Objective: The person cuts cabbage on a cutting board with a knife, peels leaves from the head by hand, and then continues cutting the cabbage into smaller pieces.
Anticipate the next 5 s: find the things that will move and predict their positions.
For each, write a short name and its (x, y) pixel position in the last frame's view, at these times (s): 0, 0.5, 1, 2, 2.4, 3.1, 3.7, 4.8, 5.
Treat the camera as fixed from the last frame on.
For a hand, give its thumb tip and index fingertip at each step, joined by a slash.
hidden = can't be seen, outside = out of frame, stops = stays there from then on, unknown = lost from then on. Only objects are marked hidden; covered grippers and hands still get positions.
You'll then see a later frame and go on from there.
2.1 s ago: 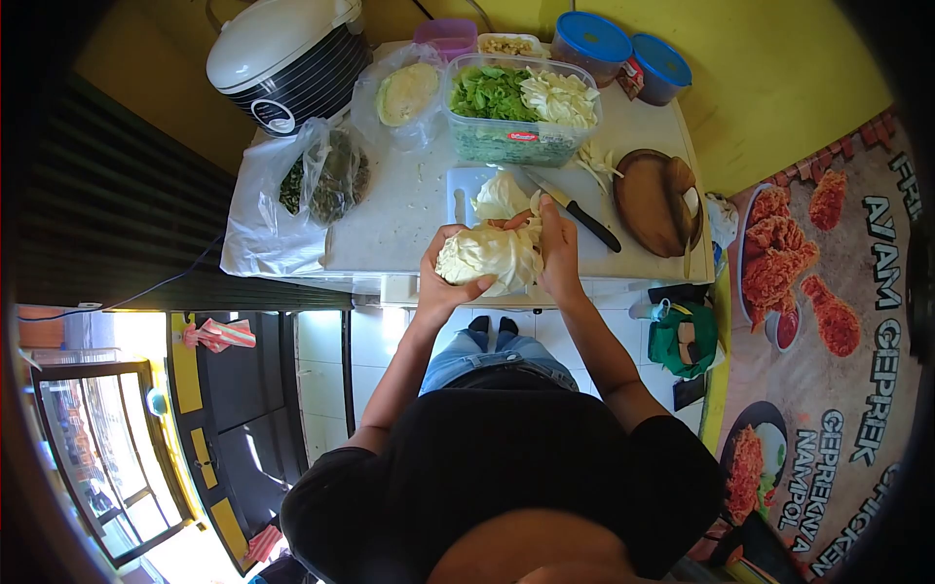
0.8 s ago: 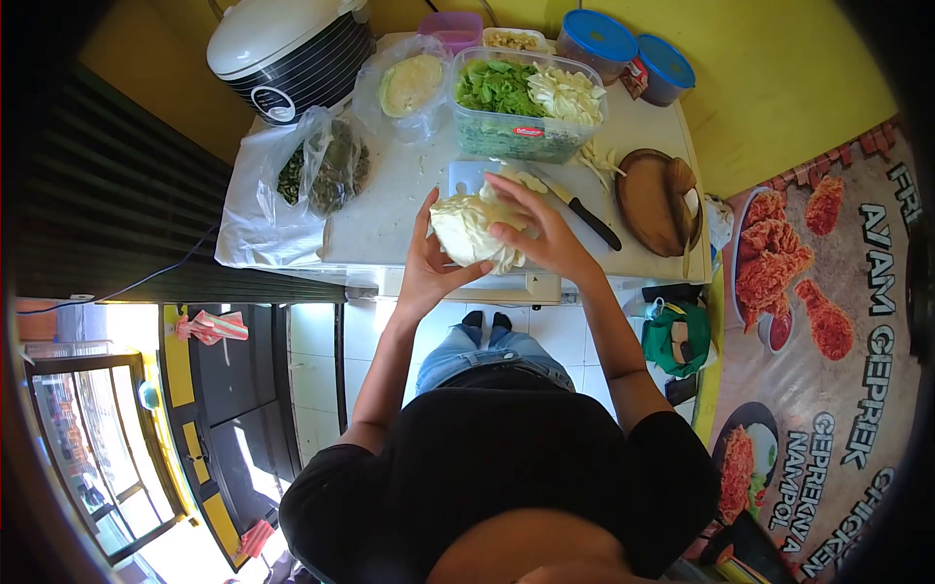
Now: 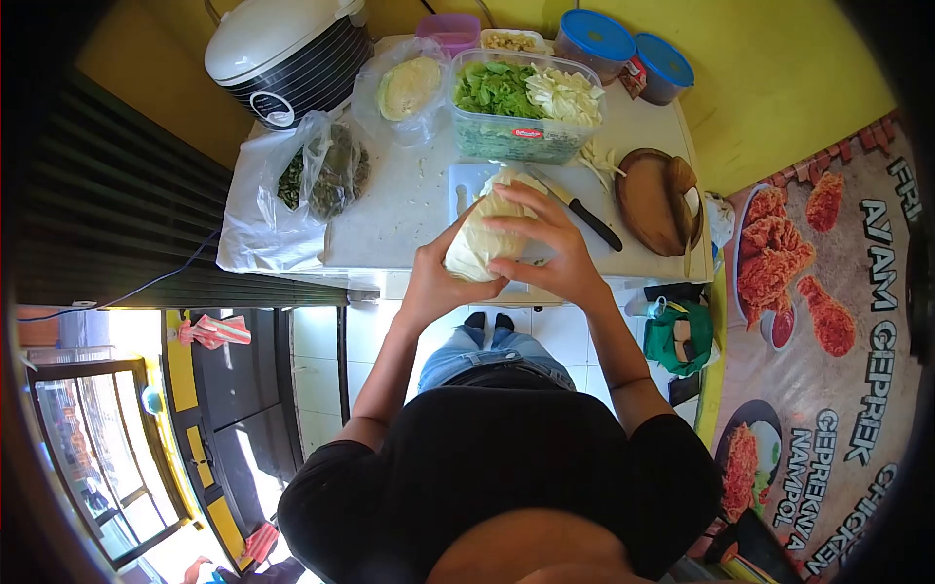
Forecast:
pale cabbage head: (484, 235) (480, 253) (481, 262) (476, 253) (491, 267) (499, 263) (439, 240) (502, 201) (497, 202)
left hand: (499, 277)/(480, 208) (492, 290)/(483, 215) (495, 296)/(484, 224) (490, 296)/(474, 241) (500, 302)/(467, 207) (516, 295)/(493, 212) (430, 242)/(461, 225) (527, 228)/(490, 173) (520, 225)/(483, 178)
right hand: (500, 268)/(503, 203) (502, 259)/(500, 244) (501, 268)/(496, 250) (546, 201)/(545, 174) (541, 204)/(508, 197) (561, 186)/(534, 192) (600, 163)/(602, 143) (549, 158)/(518, 165) (557, 165)/(530, 176)

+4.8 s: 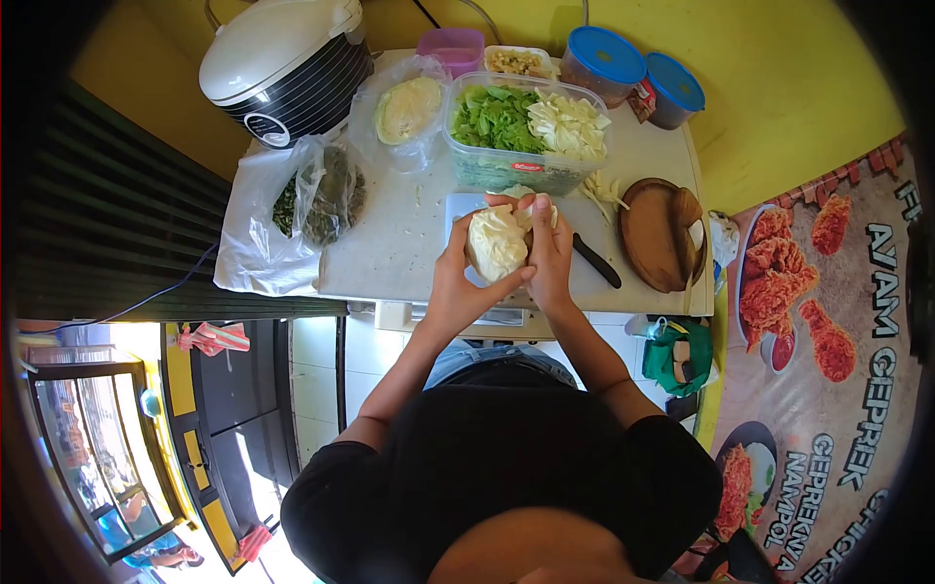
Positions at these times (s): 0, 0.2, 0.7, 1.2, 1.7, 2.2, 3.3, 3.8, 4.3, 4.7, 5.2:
pale cabbage head: (497, 244) (492, 243) (484, 249) (442, 264) (401, 224) (390, 207) (379, 214) stops
black-handled kitchen knife: (584, 250) (584, 250) (584, 250) (584, 250) (584, 250) (584, 250) (584, 250) (567, 237) (547, 268) (544, 276) (537, 270)
pile of loose cabbage leaves: (522, 197) (522, 197) (522, 197) (501, 239) (498, 241) (498, 225) (435, 216) stops
small cabbage scrap: hidden hidden hidden hidden hidden hidden (496, 226) (524, 243) stops
left hand: (522, 271)/(487, 211) (515, 266)/(479, 215) (492, 257)/(469, 220) (423, 259)/(422, 238) (421, 228)/(387, 198) (399, 208)/(375, 180) (406, 232)/(407, 217) (497, 268)/(504, 250) (511, 256)/(515, 243) stops
right hand: (548, 199)/(515, 205) (556, 206)/(528, 216) (576, 217)/(556, 225) (501, 234)/(516, 184) (493, 270)/(505, 196) (500, 243)/(496, 198) (500, 226)/(490, 206) (573, 248)/(578, 223) (560, 283)/(552, 266) (555, 296)/(548, 267) (541, 294)/(538, 262)

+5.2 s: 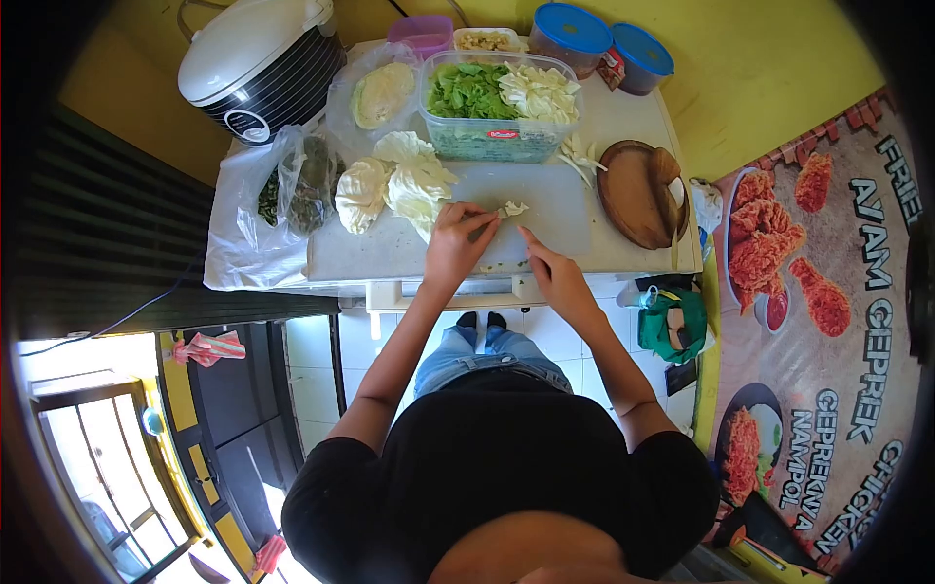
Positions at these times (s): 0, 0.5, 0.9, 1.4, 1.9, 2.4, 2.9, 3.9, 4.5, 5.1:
black-handled kitchen knife: (522, 231) (528, 233) (522, 226) (547, 217) (552, 217) (553, 219) (523, 226) (507, 227) (521, 251) (549, 239)
small cabbage scrap: (511, 210) (531, 208) (531, 208) (531, 208) (531, 208) (531, 208) (531, 208) (531, 208) (531, 208) hidden
flat cabbage leaf piece: hidden hidden hidden hidden (506, 193) (502, 199) (496, 218) (488, 218) (483, 217) (504, 211)
left hand: (495, 225)/(494, 214) (478, 214)/(469, 191) (388, 142)/(382, 119) (370, 136)/(372, 121) (496, 248)/(508, 221) (492, 236)/(503, 212) (491, 249)/(497, 219) (491, 242)/(489, 219) (482, 237)/(481, 214) (490, 237)/(505, 218)
right hand: (528, 259)/(522, 228) (538, 255)/(530, 229) (537, 252)/(527, 226) (558, 237)/(548, 214) (562, 237)/(554, 213) (563, 238)/(553, 215) (534, 249)/(525, 224) (515, 261)/(511, 221) (539, 296)/(531, 258) (557, 262)/(551, 232)

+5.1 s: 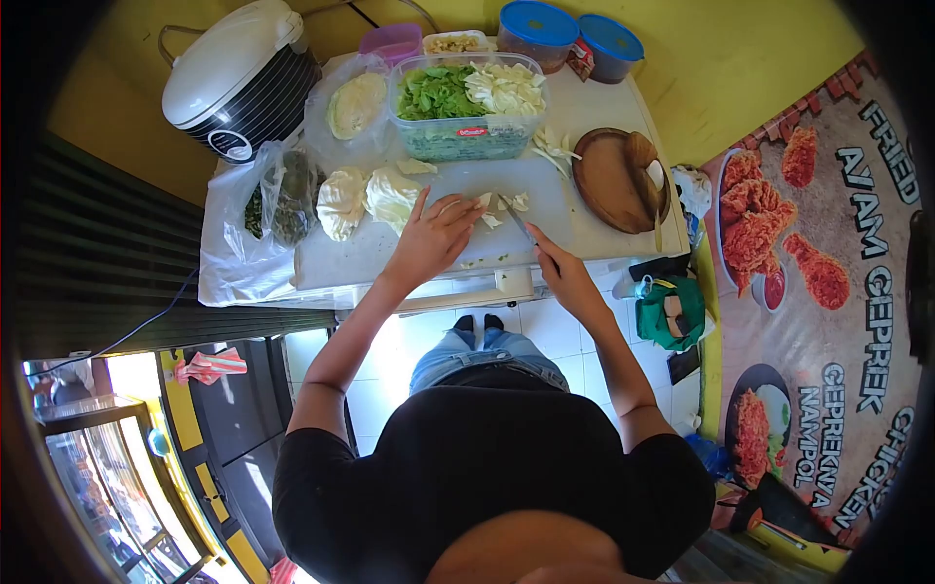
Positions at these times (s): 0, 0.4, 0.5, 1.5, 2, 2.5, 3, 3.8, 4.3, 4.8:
black-handled kitchen knife: (526, 231) (527, 220) (528, 219) (496, 205) (515, 219) (514, 215) (505, 213) (486, 201) (489, 209) (469, 206)
flat cabbage leaf piece: (481, 207) (482, 203) (481, 203) (465, 209) (466, 209) (461, 209) (460, 213) (458, 217) (457, 222) (443, 228)
left hand: (468, 234)/(482, 214) (485, 219)/(481, 207) (486, 215)/(478, 208) (465, 206)/(464, 196) (471, 195)/(455, 181) (468, 197)/(459, 183) (459, 201)/(461, 189) (460, 202)/(462, 192) (461, 202)/(460, 191) (433, 209)/(434, 195)
right hand: (537, 253)/(529, 224) (535, 240)/(528, 211) (536, 242)/(528, 213) (512, 242)/(503, 206) (525, 242)/(517, 212) (524, 237)/(517, 208) (517, 236)/(508, 205) (505, 230)/(493, 199) (507, 246)/(496, 210) (487, 233)/(476, 203)

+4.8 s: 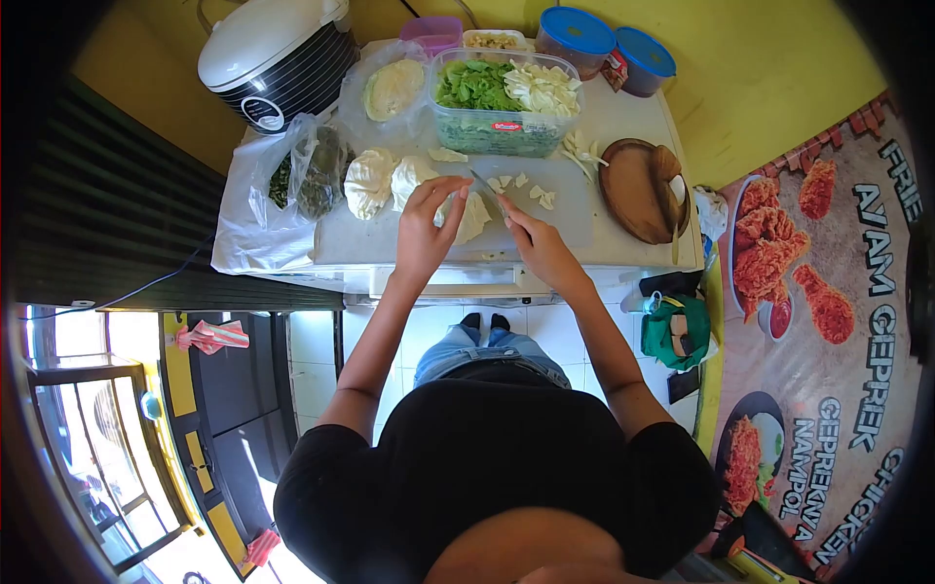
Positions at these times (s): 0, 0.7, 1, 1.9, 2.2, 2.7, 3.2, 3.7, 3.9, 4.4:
black-handled kitchen knife: (497, 199) (498, 211) (495, 210) (511, 236) (540, 235) (531, 228) (516, 219) (520, 227) (524, 223) (505, 222)
flat cabbage leaf piece: (470, 216) (481, 208) (480, 206) (469, 214) (479, 210) (496, 203) (493, 204) (491, 203) (490, 204) (474, 204)
left hand: (463, 196)/(465, 182) (477, 230)/(482, 212) (476, 230)/(480, 216) (467, 231)/(471, 213) (481, 207)/(496, 186) (487, 232)/(501, 208) (481, 229)/(487, 207) stops
right hand: (512, 227)/(504, 196) (511, 242)/(503, 207) (508, 249)/(501, 213) (530, 275)/(522, 233) (552, 271)/(548, 237) (538, 253)/(533, 221) (526, 257)/(523, 219) (530, 265)/(529, 226) (532, 253)/(528, 218) (518, 263)/(514, 221)

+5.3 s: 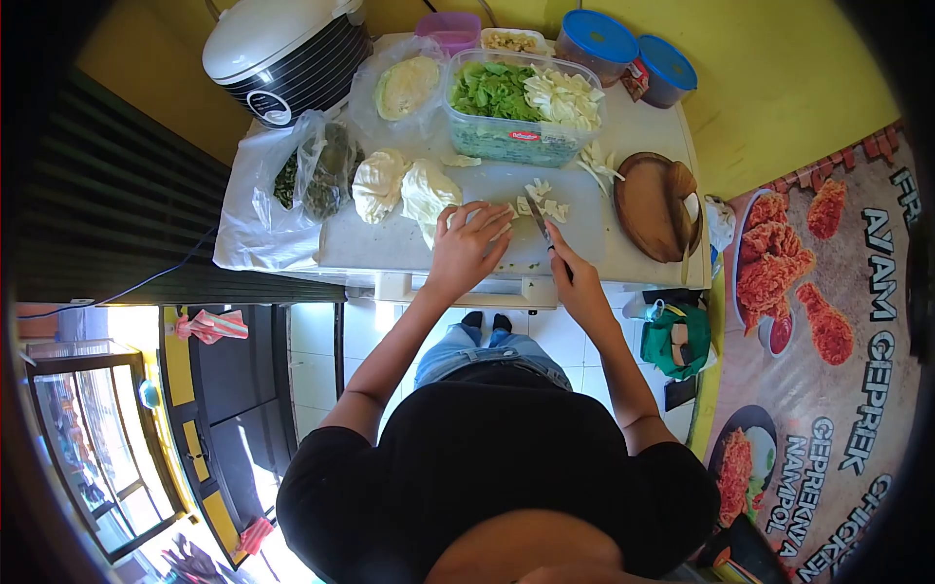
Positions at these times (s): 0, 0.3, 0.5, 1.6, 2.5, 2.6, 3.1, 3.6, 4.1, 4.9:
black-handled kitchen knife: (545, 234) (519, 235) (542, 226) (547, 231) (542, 243) (541, 240) (522, 239) (538, 238) (538, 227) (501, 224)
left hand: (506, 237)/(512, 217) (462, 174)/(463, 160) (456, 172)/(455, 163) (508, 235)/(502, 227) (503, 242)/(501, 230) (507, 240)/(504, 227) (497, 238)/(494, 229) (492, 237)/(488, 219) (484, 247)/(490, 236) (487, 243)/(487, 234)
right hand: (550, 258)/(549, 221) (526, 265)/(520, 226) (548, 259)/(544, 222) (554, 258)/(550, 226) (549, 271)/(545, 234) (550, 272)/(545, 236) (535, 284)/(532, 241) (543, 274)/(540, 238) (544, 259)/(542, 224) (515, 269)/(509, 225)

